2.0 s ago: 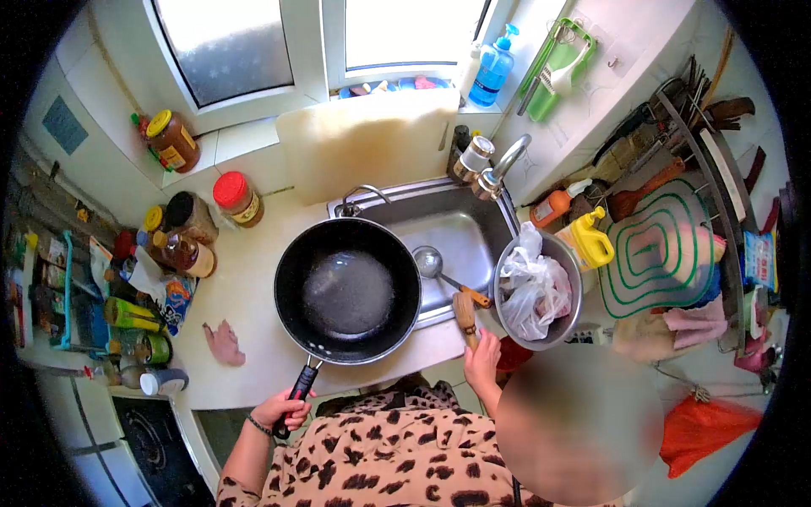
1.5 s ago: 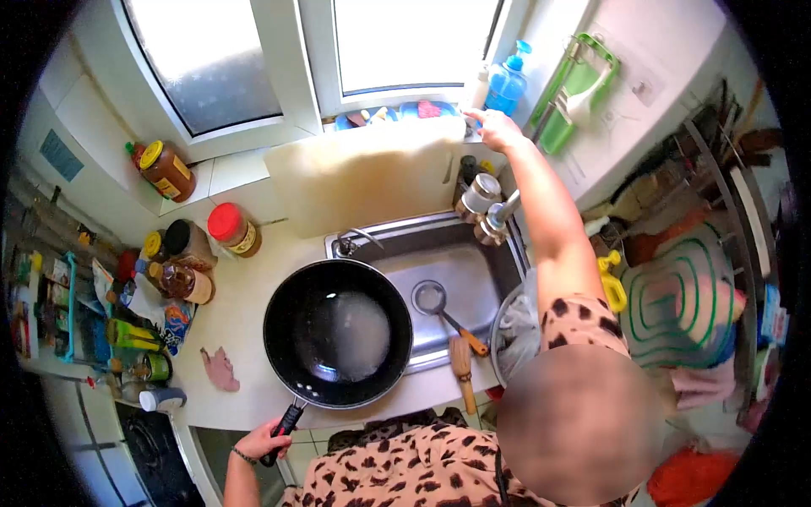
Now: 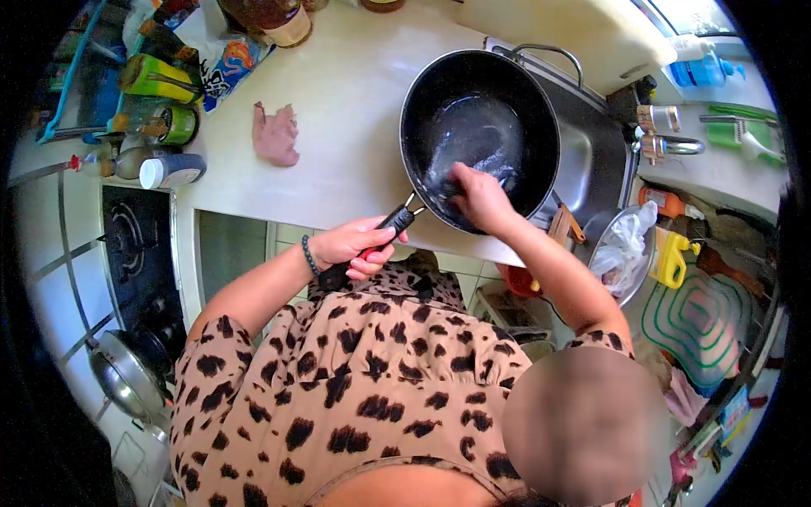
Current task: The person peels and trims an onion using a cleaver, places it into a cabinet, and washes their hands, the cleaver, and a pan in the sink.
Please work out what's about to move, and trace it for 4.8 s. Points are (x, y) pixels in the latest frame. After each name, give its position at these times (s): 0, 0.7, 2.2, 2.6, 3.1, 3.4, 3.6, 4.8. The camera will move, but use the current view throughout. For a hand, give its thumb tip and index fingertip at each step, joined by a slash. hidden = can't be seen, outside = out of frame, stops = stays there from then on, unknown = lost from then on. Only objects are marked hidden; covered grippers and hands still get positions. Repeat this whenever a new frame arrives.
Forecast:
steel wool scrubber: (450, 185) (399, 136) hidden (494, 183) (506, 185) (513, 187) (436, 171) (441, 144)
left hand: (392, 231)/(403, 241) (393, 228)/(399, 238) (407, 245)/(407, 247) (409, 248)/(413, 251) (406, 246)/(410, 250) (400, 250)/(407, 256) (403, 252)/(409, 258) (410, 257)/(413, 260)
right hand: (460, 191)/(459, 171) (419, 138)/(402, 128) (491, 66)/(495, 64) (513, 146)/(512, 145) (522, 122)/(517, 118) (515, 197)/(516, 197) (460, 176)/(449, 162) (465, 139)/(457, 133)

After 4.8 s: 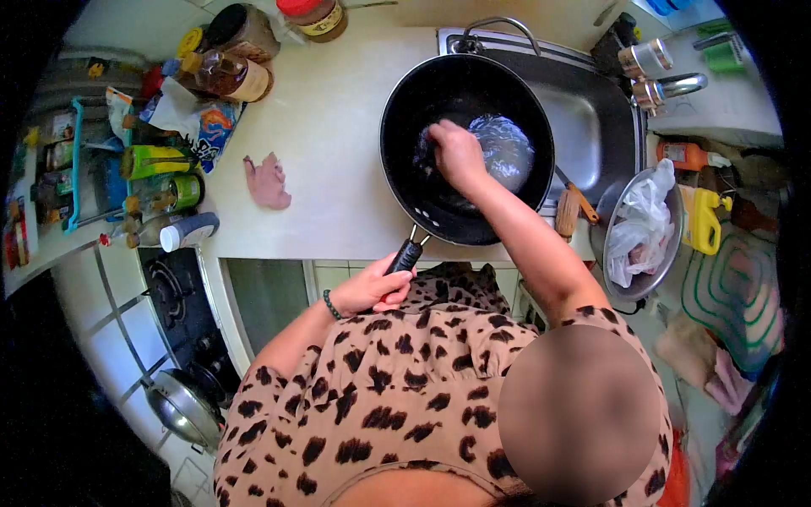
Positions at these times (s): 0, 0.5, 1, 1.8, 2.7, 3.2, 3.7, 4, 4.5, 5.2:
steel wool scrubber: (426, 147) (469, 93) (427, 200) (509, 137) (470, 159) (424, 95) (514, 162) (443, 216) hidden hidden
right hand: (450, 137)/(440, 132) (477, 100)/(474, 86) (444, 199)/(430, 192) (513, 146)/(515, 143) (470, 175)/(470, 162) (438, 101)/(426, 95) (525, 174)/(518, 167) (453, 217)/(447, 207) (374, 147)/(381, 130) (521, 169)/(513, 170)

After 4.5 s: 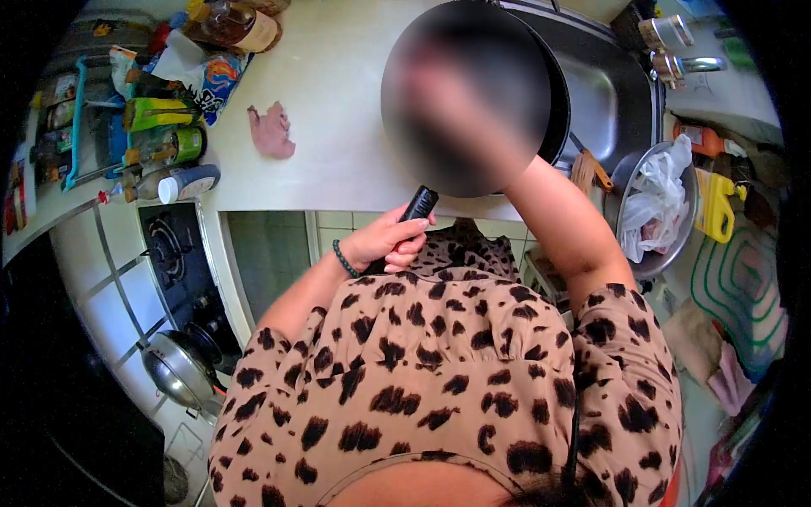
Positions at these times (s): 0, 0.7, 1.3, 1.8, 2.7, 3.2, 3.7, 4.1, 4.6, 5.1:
steel wool scrubber: hidden hidden hidden (548, 128) (514, 51) (408, 66) (497, 132) (489, 9) (495, 152) (491, 115)
left hand: (425, 224)/(434, 223) (426, 223)/(436, 222) (425, 223)/(434, 223) (424, 223)/(432, 223) (426, 215)/(438, 225) (420, 199)/(438, 225) (420, 201)/(439, 226) (425, 211)/(435, 228) stops
right hand: (394, 89)/(402, 74) (544, 130)/(535, 130) (506, 42)/(495, 37) (550, 141)/(550, 142) (516, 63)/(518, 40) (413, 77)/(403, 55) (521, 152)/(504, 146) (506, 38)/(493, 32) (514, 156)/(502, 147) (496, 130)/(488, 112)

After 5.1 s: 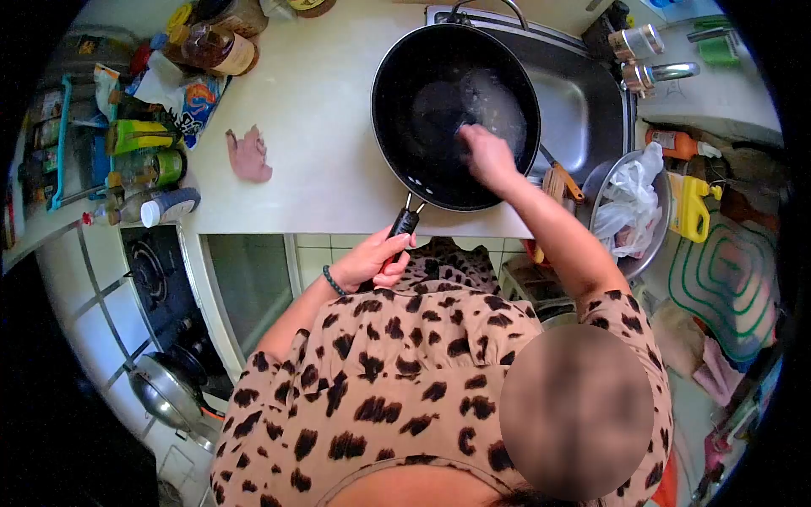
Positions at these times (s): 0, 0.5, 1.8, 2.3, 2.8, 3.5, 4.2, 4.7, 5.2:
black wok: (456, 117) (456, 116) (459, 113) (454, 90) (472, 86) (455, 107) (449, 95) (459, 124) (467, 120)
steel wool scrubber: (463, 136) (461, 66) (470, 61) (464, 142) (406, 132) (436, 101) (397, 174) (412, 123) (439, 101)
left hand: (406, 237)/(412, 246) (411, 238)/(415, 247) (419, 238)/(421, 244) (408, 224)/(414, 213) (412, 206)/(415, 198) (375, 258)/(387, 233) (344, 254)/(363, 232) (355, 263)/(375, 249) (379, 259)/(391, 244)
right hand: (468, 149)/(460, 133) (468, 78)/(460, 67) (467, 71)/(464, 65) (466, 148)/(471, 130) (413, 138)/(416, 112) (436, 104)/(432, 99) (425, 172)/(409, 159) (433, 129)/(423, 120) (446, 108)/(443, 104)

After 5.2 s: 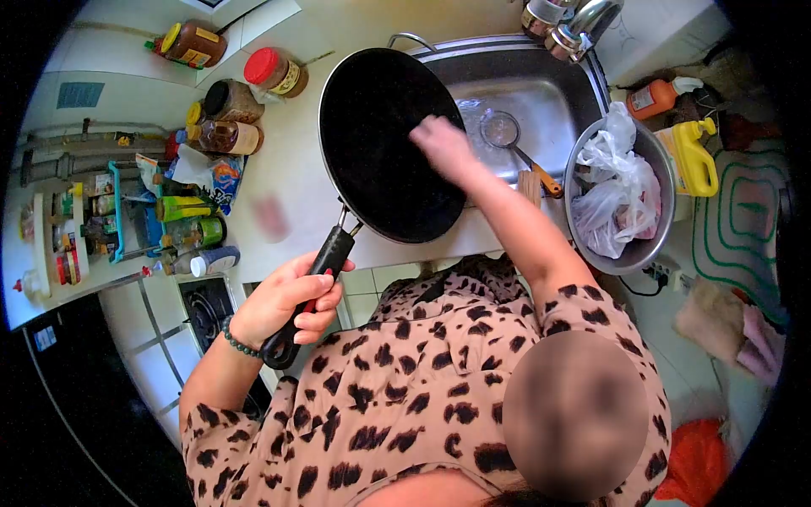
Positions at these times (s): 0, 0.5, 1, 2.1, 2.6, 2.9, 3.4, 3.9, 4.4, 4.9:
black wok: (393, 144) (421, 132) (462, 112) (469, 116) (467, 122) (462, 124) (444, 121) (423, 127) (447, 132) (451, 135)
steel wool scrubber: (419, 134) hidden hidden (524, 125) hidden hidden hidden (469, 168) (482, 86) (469, 137)
left hand: (332, 276)/(353, 265) (345, 254)/(371, 248) (412, 214)/(429, 210) (427, 217)/(443, 209) (422, 220)/(438, 216) (416, 223)/(431, 217) (399, 237)/(414, 226) (379, 254)/(393, 240) (410, 262)/(422, 248) (403, 264)/(416, 251)
right hand: (427, 139)/(424, 137) (547, 75)/(542, 73) (559, 52)/(557, 60) (522, 128)/(522, 122) (560, 99)/(563, 99) (565, 57)/(573, 54) (562, 74)/(568, 73) (474, 177)/(470, 173) (477, 99)/(472, 89) (467, 144)/(461, 134)

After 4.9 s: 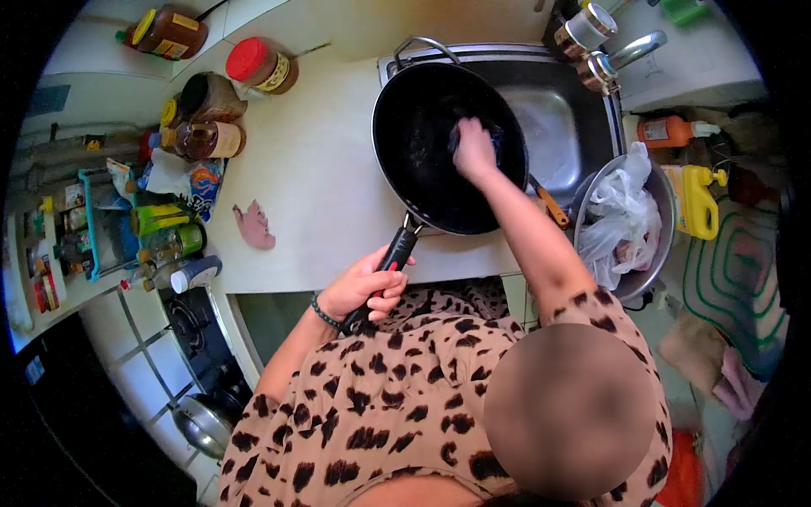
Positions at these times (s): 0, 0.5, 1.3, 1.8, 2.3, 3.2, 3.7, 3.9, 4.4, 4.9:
black wok: (449, 148) (434, 134) (437, 139) (418, 153) (375, 156) (355, 160) (409, 144) (431, 138) (467, 128) (502, 126)
steel wool scrubber: (459, 137) (468, 111) (452, 132) (464, 140) (476, 123) hidden hidden hidden hidden hidden
left hand: (400, 278)/(411, 264) (395, 274)/(403, 257) (401, 268)/(412, 255) (371, 237)/(376, 239) (330, 266)/(323, 265) (296, 274)/(318, 270) (342, 261)/(364, 254) (370, 241)/(393, 238) (406, 213)/(425, 223) (411, 196)/(441, 216)
right hand: (457, 144)/(450, 133) (470, 123)/(463, 113) (453, 135)/(458, 124) (464, 148)/(474, 131) (474, 130)/(473, 130) unknown

